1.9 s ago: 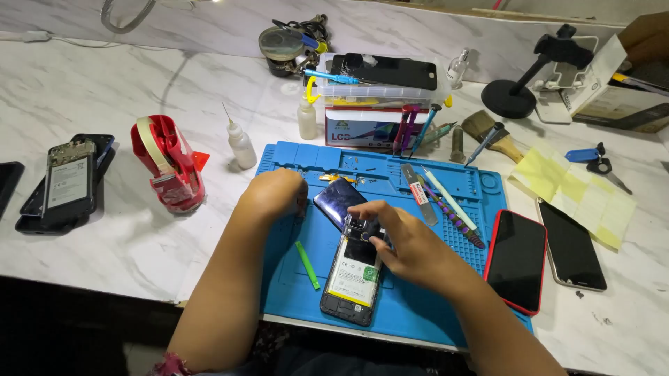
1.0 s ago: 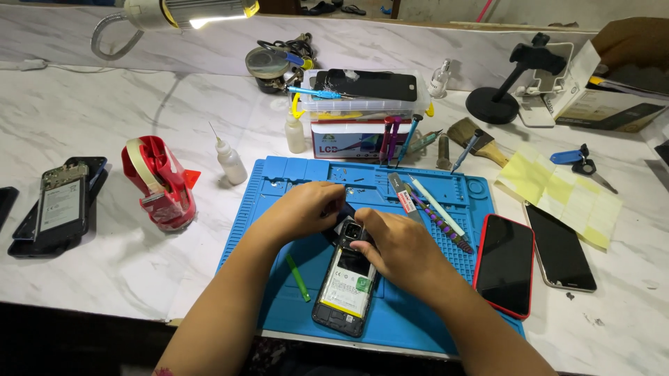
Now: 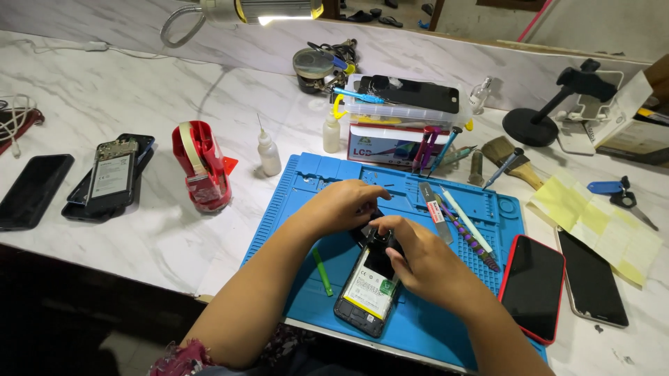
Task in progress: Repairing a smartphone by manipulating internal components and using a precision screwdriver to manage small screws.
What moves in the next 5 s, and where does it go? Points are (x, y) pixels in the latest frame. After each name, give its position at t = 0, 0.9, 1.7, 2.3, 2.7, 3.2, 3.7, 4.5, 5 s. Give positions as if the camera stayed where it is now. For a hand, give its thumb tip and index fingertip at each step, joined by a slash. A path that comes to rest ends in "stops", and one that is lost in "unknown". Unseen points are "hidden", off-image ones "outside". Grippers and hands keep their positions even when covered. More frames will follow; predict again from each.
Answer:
grey precision screwdriver: (386, 235) (402, 227) (434, 211) (428, 212) (429, 212) (391, 228) (387, 231) (388, 228) (402, 219)
left hand: (370, 213)/(387, 200) (372, 206)/(392, 194) (389, 216)/(406, 197) (390, 216)/(406, 198) (392, 220)/(406, 202) (374, 173)/(376, 157) (371, 173)/(374, 160) (373, 203)/(373, 199) (376, 223)/(370, 219)
right hand: (390, 254)/(377, 227) (390, 237)/(393, 222) (412, 208)/(434, 200) (409, 212)/(431, 202) (411, 213)/(430, 201) (381, 232)/(386, 217) (376, 235)/(379, 219) (382, 237)/(382, 216) (390, 227)/(395, 206)

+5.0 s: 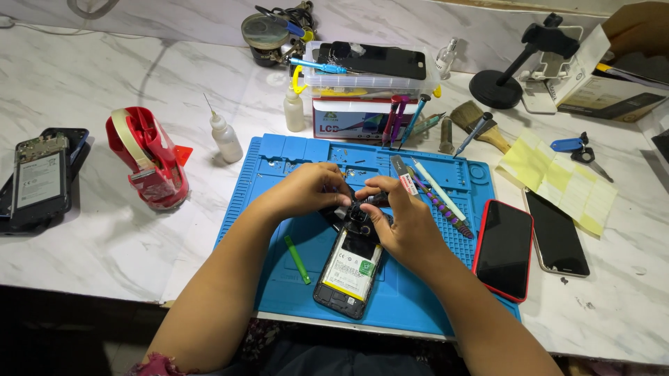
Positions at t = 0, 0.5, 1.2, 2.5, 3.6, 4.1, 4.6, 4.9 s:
grey precision screwdriver: (376, 198) (375, 199) (390, 192) (394, 189) (362, 207) stops
left hand: (350, 204)/(343, 199) (350, 212)/(345, 208) (355, 196)/(351, 199) (361, 201)/(360, 201) (353, 178)/(354, 173) (349, 175)/(349, 170) (283, 188)/(286, 185) (277, 207)/(277, 199)
right hand: (364, 208)/(367, 185) (360, 208)/(365, 185) (380, 196)/(393, 176) (382, 193)/(398, 171) (353, 216)/(351, 191) (350, 222)/(362, 203) (354, 221)/(357, 199) (349, 221)/(367, 198)

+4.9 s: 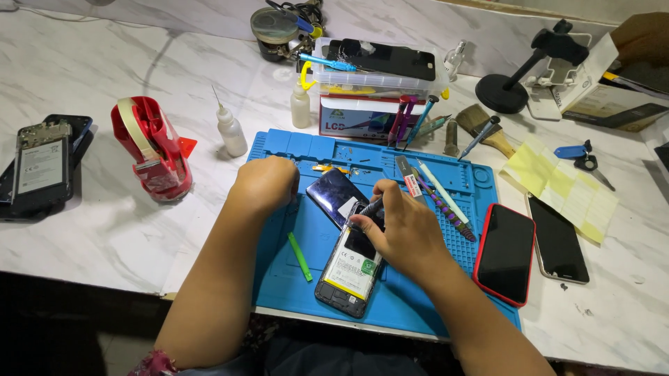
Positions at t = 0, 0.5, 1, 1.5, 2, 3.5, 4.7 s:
grey precision screwdriver: (368, 210) (364, 213) (360, 217) (361, 217) (364, 218) (397, 189) (394, 190)
left hand: (283, 204)/(283, 196) (290, 207)/(281, 196) (285, 208)/(279, 199) (281, 210)/(277, 201) (305, 193)/(311, 186) (362, 192)/(377, 177) (367, 199)/(378, 179)
right hand: (357, 220)/(375, 198) (360, 223)/(363, 206) (356, 222)/(361, 209) (358, 225)/(365, 208) (358, 225)/(362, 210) (381, 191)/(402, 177) (379, 195)/(394, 176)

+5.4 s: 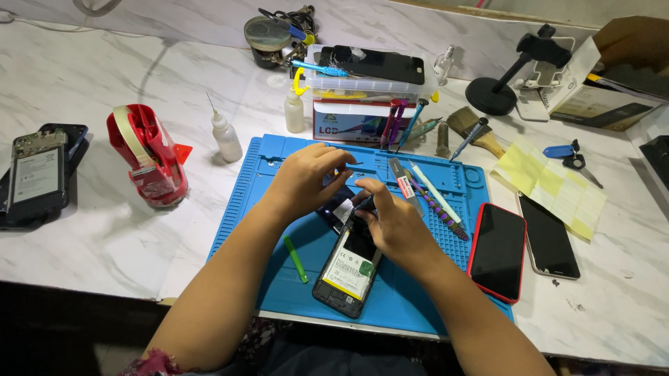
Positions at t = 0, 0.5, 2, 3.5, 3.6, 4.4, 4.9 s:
grey precision screwdriver: (363, 205) (363, 204) (352, 213) (352, 214) (353, 213) (393, 189) (393, 189)
left hand: (348, 172)/(353, 166) (330, 162)/(334, 158) (289, 215)/(285, 207) (324, 199)/(338, 186) (329, 198)/(343, 184) (349, 192)/(362, 178) (351, 194)/(362, 180)
right hand: (359, 213)/(357, 185) (356, 213)/(362, 193) (351, 219)/(346, 202) (352, 220)/(346, 203) (348, 220)/(350, 204) (375, 192)/(403, 181) (376, 191)/(403, 181)

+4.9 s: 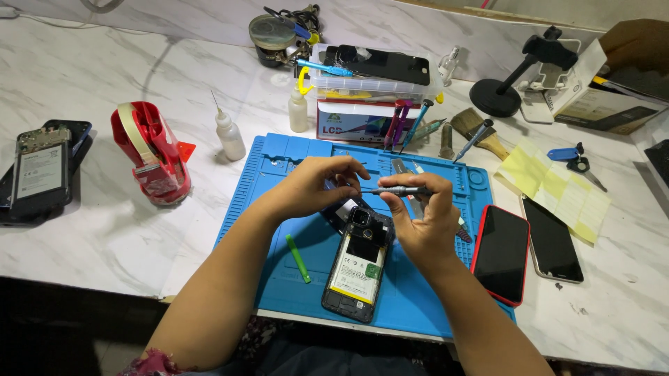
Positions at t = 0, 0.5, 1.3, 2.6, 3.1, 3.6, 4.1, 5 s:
opened black smartphone with exposed battery: (359, 266) (359, 266) (359, 266) (360, 271) (361, 273) (362, 274) (371, 280) (373, 277)
grey precision screwdriver: (400, 190) (399, 188) (387, 194) (386, 202) (385, 205) (379, 214) (387, 211) (402, 206)
left hand: (357, 194)/(368, 180) (356, 200)/(367, 181) (356, 197)/(361, 183) (294, 217)/(292, 204) (288, 213)/(293, 205) (287, 208)/(296, 202) (291, 207)/(298, 201) (290, 210)/(294, 205)
right hand: (383, 192)/(410, 182) (384, 191)/(404, 175) (377, 202)/(382, 181) (376, 211)/(379, 189) (380, 218)/(375, 200) (375, 224)/(371, 209) (375, 218)/(374, 204) (399, 224)/(394, 201)

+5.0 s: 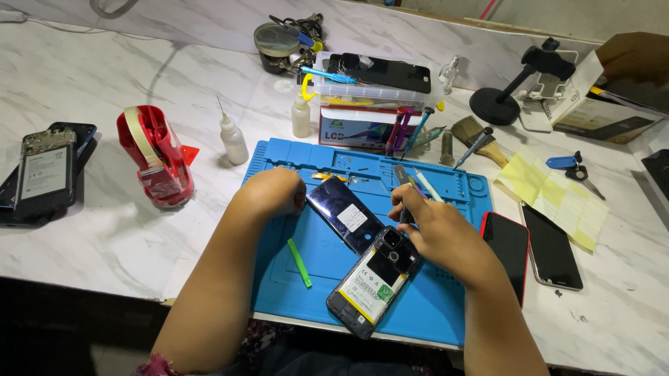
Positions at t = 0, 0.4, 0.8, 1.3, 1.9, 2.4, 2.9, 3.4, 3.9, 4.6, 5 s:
opened black smartphone with exposed battery: (375, 282) (376, 283) (376, 283) (376, 283) (355, 278) stops
grey precision screwdriver: (405, 212) (405, 202) (417, 249) (416, 258) (397, 207) (413, 195) (416, 203) (415, 205) (415, 208) (393, 199) (377, 205)
left hand: (293, 215)/(297, 210) (293, 214)/(291, 207) (292, 214)/(293, 208) (297, 210)/(298, 206) (344, 204)/(349, 193) (359, 200)/(364, 198) (368, 208)/(367, 209) (371, 199)/(368, 205) (374, 194)/(371, 203) (348, 205)/(348, 193) (337, 226)/(338, 204)
right hand: (401, 229)/(396, 207) (395, 211)/(400, 194) (409, 231)/(398, 231) (403, 238)/(383, 228) (386, 219)/(400, 195) (395, 198)/(429, 179) (399, 205)/(435, 191) (397, 209)/(432, 197) (397, 210)/(432, 204) (378, 204)/(401, 187) (364, 213)/(377, 194)

